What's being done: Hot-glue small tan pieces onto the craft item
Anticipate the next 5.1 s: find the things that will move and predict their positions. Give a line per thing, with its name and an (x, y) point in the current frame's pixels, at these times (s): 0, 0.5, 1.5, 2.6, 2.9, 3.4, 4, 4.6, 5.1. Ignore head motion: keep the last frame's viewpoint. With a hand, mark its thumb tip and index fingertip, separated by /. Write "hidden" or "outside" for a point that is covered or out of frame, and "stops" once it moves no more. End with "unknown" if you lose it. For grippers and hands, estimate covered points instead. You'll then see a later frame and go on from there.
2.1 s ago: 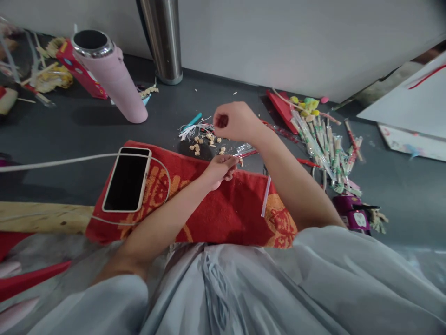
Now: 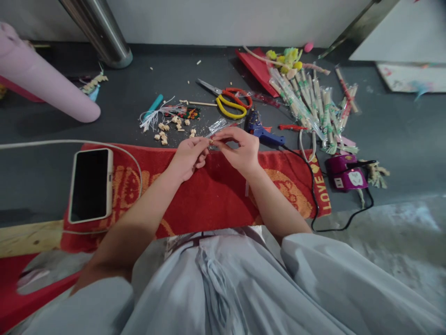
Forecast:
left hand: (211, 142)/(209, 146) (213, 140)/(209, 145) (214, 143)/(209, 145) (215, 144)/(212, 139) (215, 143)/(213, 139) (215, 141)/(211, 138) (213, 138)/(210, 135) (215, 141)/(204, 143) (213, 139)/(205, 142)

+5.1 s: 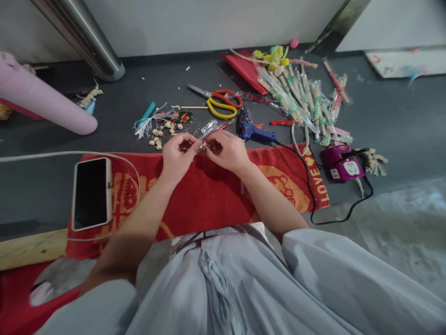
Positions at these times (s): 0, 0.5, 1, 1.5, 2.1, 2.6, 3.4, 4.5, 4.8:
left hand: (203, 141)/(196, 144) (202, 141)/(199, 142) (202, 147)/(202, 147) (199, 137)/(193, 143) (195, 142)/(197, 131) (200, 149)/(204, 138) (205, 142)/(203, 148) (205, 146)/(204, 147) (205, 148)/(204, 148)

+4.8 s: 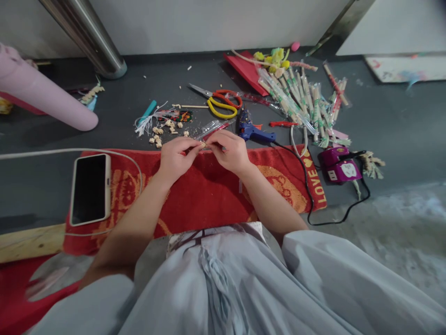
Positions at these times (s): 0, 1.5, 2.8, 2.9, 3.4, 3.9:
right hand: (212, 143)/(206, 148) (205, 140)/(204, 142) (207, 145)/(202, 144) (206, 146)/(201, 145) (202, 150)/(200, 149) (204, 149)/(201, 148)

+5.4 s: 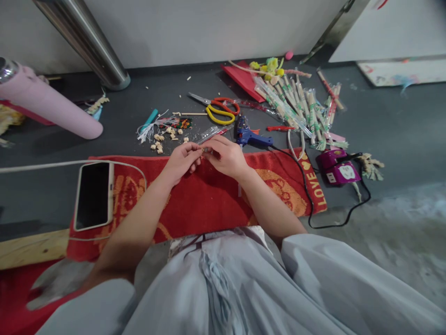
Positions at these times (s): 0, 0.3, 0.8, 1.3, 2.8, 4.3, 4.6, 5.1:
small tan craft item: (204, 151) (203, 151) (200, 149) (195, 145) (183, 137) stops
blue hot glue gun: (246, 136) (246, 136) (246, 136) (246, 134) (222, 122) (215, 129) stops
left hand: (203, 152)/(202, 153) (203, 154)/(201, 154) (200, 151)/(197, 151) (195, 147)/(192, 147) (182, 136)/(182, 141) (183, 133)/(176, 140) stops
right hand: (207, 152)/(199, 149) (206, 155)/(198, 151) (242, 129)/(236, 127) (249, 144)/(251, 132) (220, 127)/(220, 145) (214, 137)/(220, 154) stops

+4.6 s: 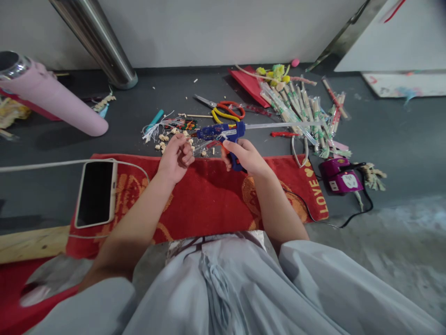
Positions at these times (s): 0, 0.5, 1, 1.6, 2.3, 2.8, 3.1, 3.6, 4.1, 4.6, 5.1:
small tan craft item: (189, 138) (188, 138) (188, 138) (188, 138) (189, 139) (191, 141) (190, 142) (187, 142) (187, 143) (192, 144) (195, 144)
blue hot glue gun: (224, 132) (226, 132) (224, 133) (235, 127) (246, 135) (245, 135) (254, 139) stops
left hand: (189, 135)/(182, 140) (188, 135)/(181, 141) (190, 135)/(182, 142) (188, 135)/(182, 142) (189, 138)/(187, 142) (192, 142)/(188, 144) (191, 142)/(188, 144) (189, 142)/(185, 147) (189, 143)/(186, 147) (193, 144)/(190, 147) (197, 145)/(192, 147)
right hand: (220, 140)/(226, 158) (222, 139)/(224, 155) (220, 140)/(223, 155) (227, 134)/(229, 144) (255, 145)/(254, 131) (246, 144)/(244, 132) (214, 142)/(212, 138) (187, 119)/(191, 118) (189, 117)/(190, 118) (205, 147)/(204, 144) (208, 144)/(208, 144)

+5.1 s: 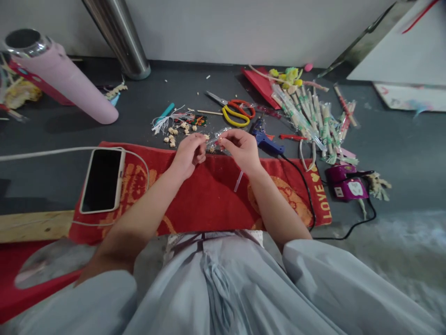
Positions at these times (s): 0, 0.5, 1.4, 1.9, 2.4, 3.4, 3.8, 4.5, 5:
small tan craft item: (206, 138) (211, 140) (212, 141) (215, 142) stops
left hand: (208, 139)/(202, 141) (213, 139)/(206, 142) (214, 142)/(208, 142) (217, 144)/(211, 145) (217, 144)/(213, 145) (220, 144)/(212, 146) (221, 143)/(210, 146) (219, 145)/(210, 148) (220, 147)/(209, 148)

